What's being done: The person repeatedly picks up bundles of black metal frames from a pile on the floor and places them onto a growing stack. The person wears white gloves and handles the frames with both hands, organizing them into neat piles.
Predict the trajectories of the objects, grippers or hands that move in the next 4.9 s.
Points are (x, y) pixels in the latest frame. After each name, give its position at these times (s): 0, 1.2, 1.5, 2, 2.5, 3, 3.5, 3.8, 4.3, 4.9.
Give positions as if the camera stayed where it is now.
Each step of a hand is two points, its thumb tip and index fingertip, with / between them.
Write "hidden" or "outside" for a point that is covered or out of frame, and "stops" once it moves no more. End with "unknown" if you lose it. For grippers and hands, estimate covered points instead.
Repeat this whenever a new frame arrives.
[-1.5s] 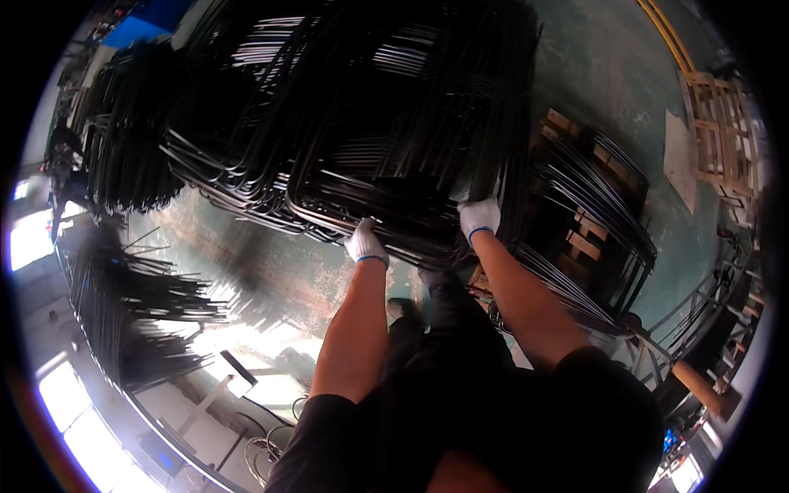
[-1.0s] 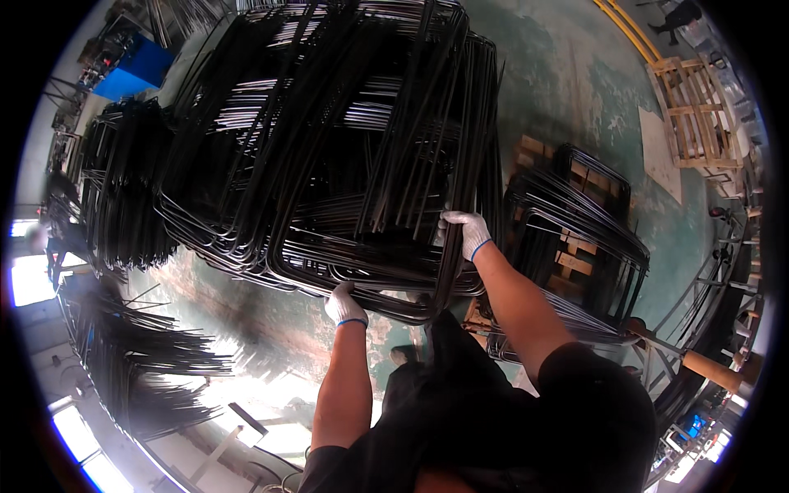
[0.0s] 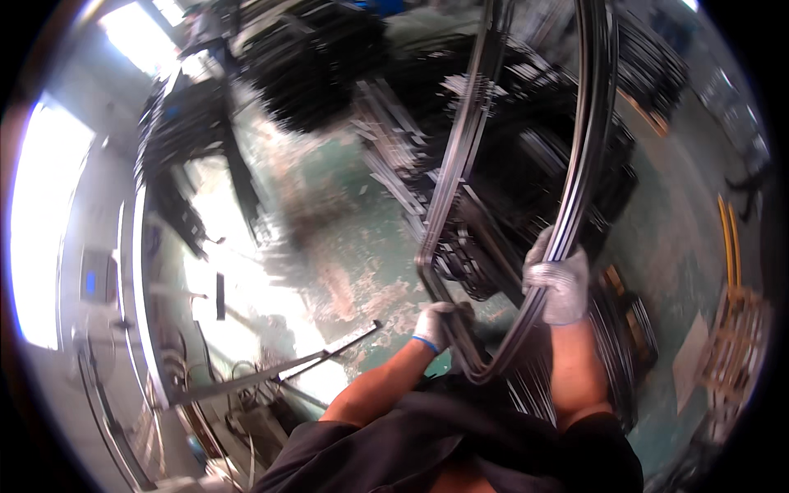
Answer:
bundle of black U-shaped metal frames: (518, 234) (207, 256) (147, 203) (158, 178) (163, 132) (166, 106) (172, 93) (185, 76) (199, 88) (208, 85)
bundle of black U-shaped metal frames: hidden hidden hidden hidden hidden hidden hidden hidden (344, 58) (380, 85)
left hand: (452, 306)/(463, 307) (152, 256)/(154, 258) (128, 231)/(137, 212) (147, 200)/(131, 202) (152, 173)/(141, 168) (163, 187)/(158, 179) (164, 124)/(164, 122) (177, 93)/(178, 88) (177, 107)/(178, 104) (284, 130)/(290, 133)
right hand: (534, 269)/(540, 240) (296, 237)/(267, 197) (158, 171)/(139, 156) (175, 186)/(163, 167) (167, 157)/(159, 148) (173, 123)/(166, 116) (177, 103)/(175, 91) (172, 123)/(172, 115) (253, 113)/(256, 104) (382, 134)/(395, 125)

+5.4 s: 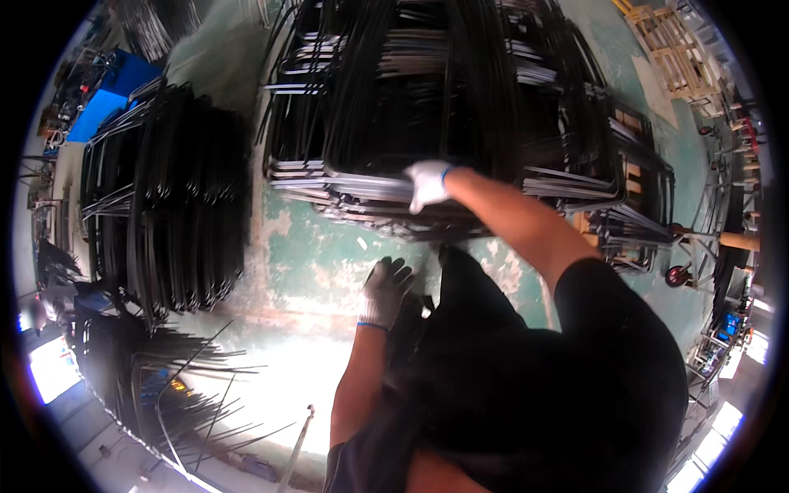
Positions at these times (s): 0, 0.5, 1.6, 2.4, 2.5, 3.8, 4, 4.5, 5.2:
bundle of black U-shaped metal frames: (419, 148) (427, 192) (439, 301) outside outside outside outside outside (523, 479)
left hand: (374, 263)/(392, 257) (408, 247)/(418, 232) (331, 311)/(346, 258) unknown
right hand: (416, 212)/(410, 182) (434, 258)/(424, 231) (394, 321)/(392, 324) outside outside outside outside outside (521, 454)/(527, 447)

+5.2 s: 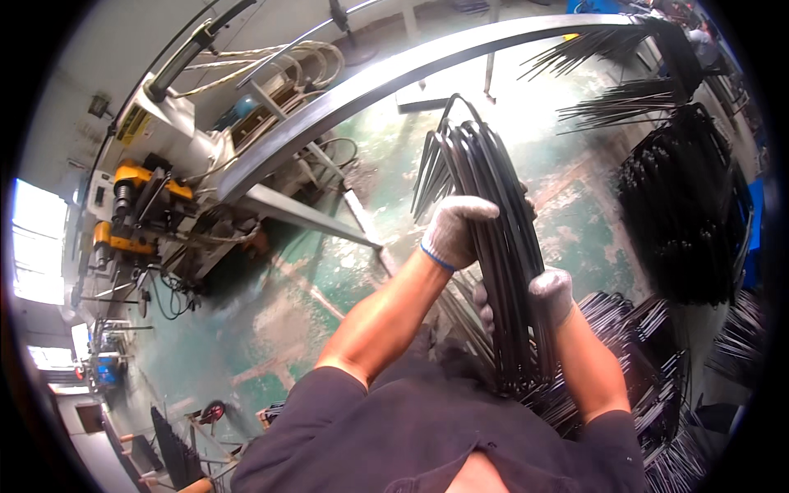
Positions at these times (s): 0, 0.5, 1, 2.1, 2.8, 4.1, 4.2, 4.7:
bundle of black U-shaped metal frames: (493, 240) (369, 347) (268, 244) (582, 159) (583, 76) stops
bundle of black U-shaped metal frames: hidden hidden hidden (568, 490) outside outside outside outside
left hand: (489, 210)/(518, 189) (307, 333)/(317, 277) (175, 219)/(193, 168) (459, 142)/(483, 127) (486, 401)/(492, 401) (529, 461)/(541, 457) (522, 471)/(533, 465) outside/(510, 492)
right hand: (539, 286)/(483, 274) (396, 351)/(369, 370) (273, 212)/(257, 228) (516, 158)/(559, 159) (514, 488)/outside (515, 492)/(515, 492) (516, 489)/(514, 490) outside

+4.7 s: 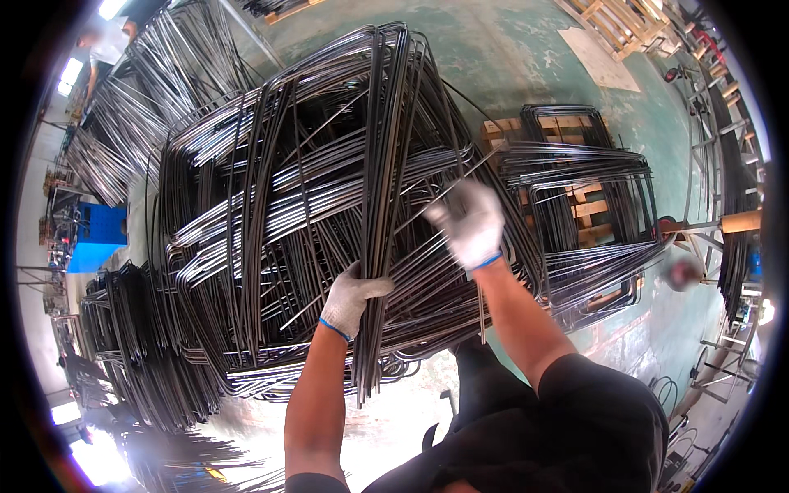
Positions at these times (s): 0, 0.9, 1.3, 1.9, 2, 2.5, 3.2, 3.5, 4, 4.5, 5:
bundle of black U-shaped metal frames: (385, 185) (274, 179) (77, 344) hidden hidden hidden hidden hidden outside outside outside
left hand: (392, 284)/(385, 270) (297, 341)/(282, 316) (190, 479)/(166, 461) outside outside outside outside outside outside outside outside
right hand: (423, 210)/(454, 199) (283, 171)/(266, 166) unknown

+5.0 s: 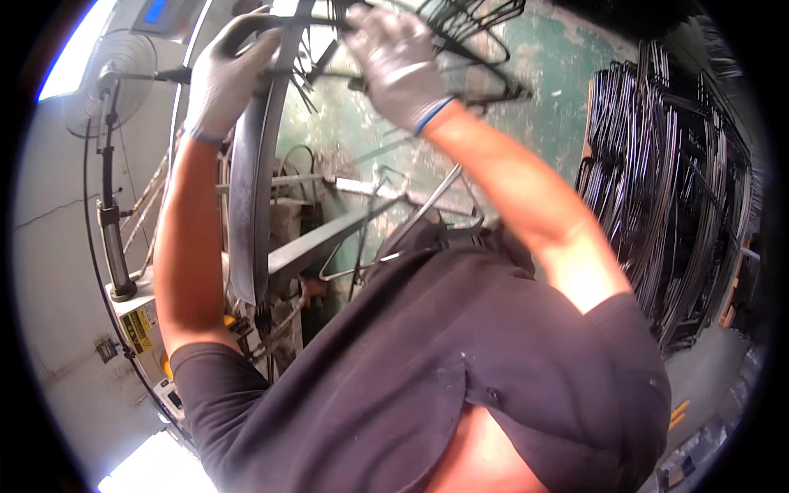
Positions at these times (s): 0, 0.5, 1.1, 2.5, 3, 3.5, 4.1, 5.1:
bundle of black U-shaped metal frames: (370, 62) (423, 88) (430, 138) (385, 5) outside outside stops
thin bunch of black metal frames: hidden hidden hidden hidden hidden (702, 205) (745, 148) (681, 59)
left hand: (278, 41)/(277, 26) (259, 93)/(257, 76) (247, 113)/(239, 97) outside outside (603, 76)/(614, 72) (640, 83)/(644, 80) unknown
right hand: (369, 78)/(344, 47) (369, 217)/(352, 214) (390, 235)/(386, 231) (503, 89)/(517, 63) (650, 210)/(654, 213) (686, 167)/(679, 167) (746, 143)/(737, 140) (620, 161)/(626, 157)

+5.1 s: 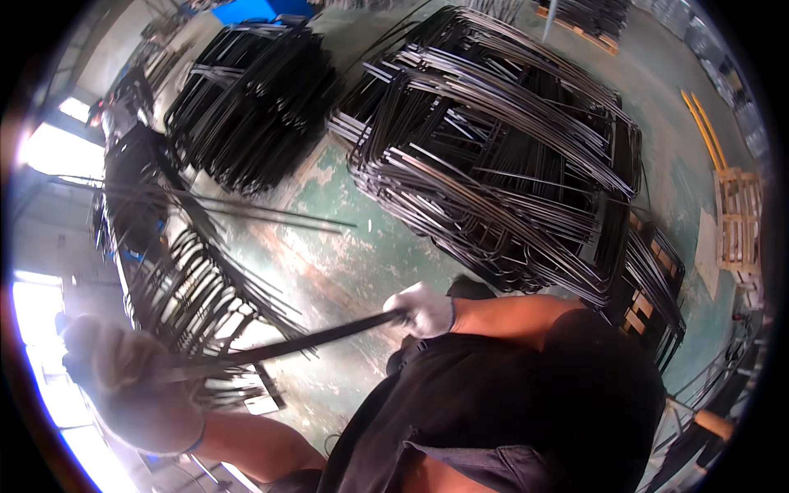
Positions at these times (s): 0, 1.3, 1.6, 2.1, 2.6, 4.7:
thin bunch of black metal frames: (271, 349) outside outside outside outside (297, 417)
left hand: (76, 358)/(69, 321) outside (538, 477)/(545, 462) outside outside (256, 447)/(262, 432)
right hand: (396, 319)/(391, 318) (516, 356)/(519, 351) (555, 339)/(554, 338) (494, 398)/(489, 397) (534, 364)/(534, 363) (580, 315)/(588, 302)

